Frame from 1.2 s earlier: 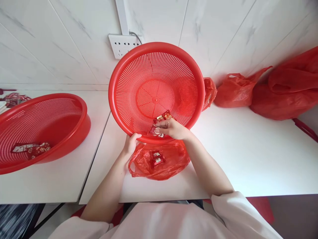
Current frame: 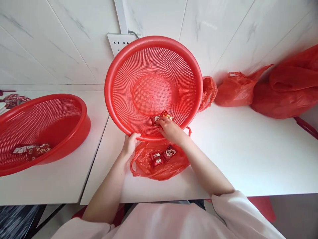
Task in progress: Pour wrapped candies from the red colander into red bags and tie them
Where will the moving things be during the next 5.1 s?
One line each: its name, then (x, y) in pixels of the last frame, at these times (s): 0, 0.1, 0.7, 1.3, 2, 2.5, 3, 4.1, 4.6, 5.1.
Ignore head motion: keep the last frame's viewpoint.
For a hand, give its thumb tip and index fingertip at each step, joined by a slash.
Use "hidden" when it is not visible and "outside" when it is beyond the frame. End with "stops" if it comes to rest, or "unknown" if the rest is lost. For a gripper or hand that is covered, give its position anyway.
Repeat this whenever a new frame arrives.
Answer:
red plastic colander: (154, 89) (155, 89) (151, 90) (156, 93) (147, 91) (148, 92) (156, 96) (145, 93) (186, 56) (251, 27)
red plastic colander: (42, 133) (42, 133) (42, 133) (42, 133) (42, 133) (42, 133) (42, 133) (42, 133) (42, 133) (26, 134)
pink and green wrapped candy: (161, 125) (163, 127) (159, 145) (151, 147) stops
red and gold wrapped candy: (168, 116) (169, 116) (168, 117) (165, 128) (166, 131) (169, 161) stops
dark red candy with round logo: (156, 119) (157, 120) (155, 120) (154, 124) (152, 125) (152, 125) (157, 132) (161, 146) stops
left hand: (140, 134)/(140, 132) (139, 133)/(139, 133) (139, 133)/(140, 130) (139, 133)/(139, 134) (136, 131)/(138, 130) (138, 131)/(139, 132) (141, 133)/(142, 131) (133, 129)/(140, 130) (93, 141)/(61, 133) (71, 148)/(45, 155)
right hand: (158, 129)/(155, 125) (161, 127)/(157, 126) (162, 137)/(160, 138) (161, 131)/(160, 127) (168, 135)/(168, 137) unknown

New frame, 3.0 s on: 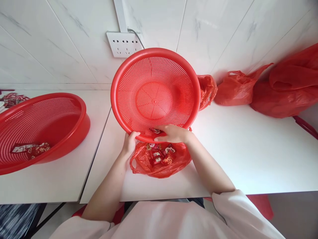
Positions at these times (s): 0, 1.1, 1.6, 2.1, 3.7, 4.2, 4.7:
red plastic colander: (156, 95) (144, 92) (183, 56) (245, 28) outside (23, 141) (27, 140)
red plastic colander: (42, 132) (42, 132) (42, 132) (25, 134) hidden hidden hidden
dark red candy with round logo: (156, 131) (160, 145) stops
left hand: (140, 132)/(141, 130) (132, 128)/(140, 129) (92, 140)/(60, 133) (71, 147)/(45, 155) unknown
right hand: (156, 140)/(152, 131) (176, 125)/(172, 114) (201, 108)/(210, 96) (233, 103)/(252, 88) (67, 175)/(69, 157) (72, 156)/(72, 135) (157, 130)/(154, 118)

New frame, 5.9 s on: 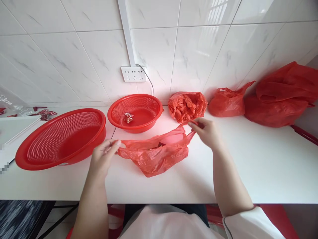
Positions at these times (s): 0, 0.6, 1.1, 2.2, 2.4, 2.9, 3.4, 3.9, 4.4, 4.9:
red plastic bag: (157, 154) (162, 141) (164, 134) (159, 147) (159, 147) (160, 149) (155, 146) (150, 139) (155, 145) (156, 147)
left hand: (121, 143)/(121, 146) (131, 138)/(129, 128) (150, 131)/(150, 131) (149, 134)/(151, 140) (162, 146)/(165, 139) (162, 142)/(167, 139) (150, 131)/(158, 128) (151, 140)/(153, 132) (159, 154)/(160, 146) (154, 143)/(155, 140)
right hand: (190, 124)/(193, 129) (199, 125)/(197, 116) (184, 122)/(179, 127) (164, 135)/(163, 140) (164, 142)/(163, 140) (170, 136)/(169, 122) (195, 132)/(182, 128) (174, 132)/(173, 134) (164, 150)/(159, 137) (162, 149)/(159, 147)

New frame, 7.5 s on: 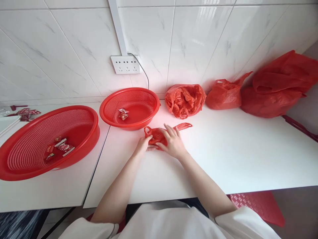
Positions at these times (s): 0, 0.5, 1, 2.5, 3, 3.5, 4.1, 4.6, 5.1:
red plastic bag: (158, 137) (214, 134) (273, 134) (273, 134) (273, 134) (273, 134) (273, 134) (273, 134) hidden
red plastic bag: hidden hidden hidden (191, 112) (165, 144) (163, 157) (165, 157) (160, 161) (170, 165)
right hand: (161, 141)/(161, 129) (219, 133)/(215, 128) (217, 112)/(216, 110) (207, 95)/(211, 85) (186, 127)/(187, 120) (174, 170)/(172, 172) (171, 180)/(166, 177) (176, 163)/(174, 160) (175, 161)/(169, 159)

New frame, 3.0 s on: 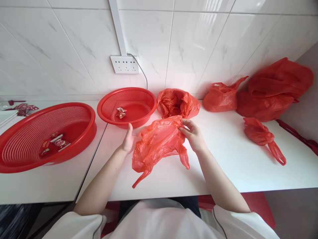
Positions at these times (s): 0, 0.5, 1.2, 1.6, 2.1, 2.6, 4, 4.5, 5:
red plastic bag: (159, 143) (156, 156) (158, 156) (153, 160) (162, 164) (161, 153) (156, 152) (153, 152) (150, 151)
left hand: (143, 129)/(148, 129) (162, 178)/(157, 169) (152, 172)/(150, 175) (141, 161)/(136, 165) (154, 160)/(160, 162) (151, 164)/(143, 171) (136, 153)/(147, 147) (138, 158)/(140, 151) (136, 157)/(145, 140)
right hand: (180, 127)/(181, 120) (166, 168)/(164, 170) (164, 178)/(159, 176) (170, 162)/(168, 160) (168, 160)/(163, 158) unknown

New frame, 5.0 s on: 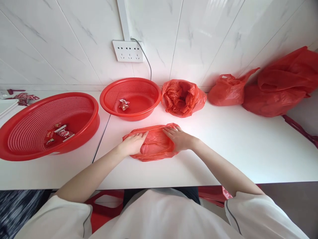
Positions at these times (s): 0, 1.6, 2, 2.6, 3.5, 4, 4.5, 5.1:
red plastic colander: (131, 98) (138, 91) (141, 81) (149, 88) (144, 86) (133, 82) (150, 84) (156, 86)
black, white and red wrapped candy: hidden hidden (141, 113) (146, 118) (160, 111) (159, 129) (158, 138) (158, 138)
left hand: (140, 148)/(148, 132) (137, 125)/(142, 120) (140, 127)/(148, 122) (145, 130)/(149, 124) (142, 127)/(147, 120) (139, 124)/(145, 119) (145, 129)/(149, 123) (146, 128)/(149, 120)

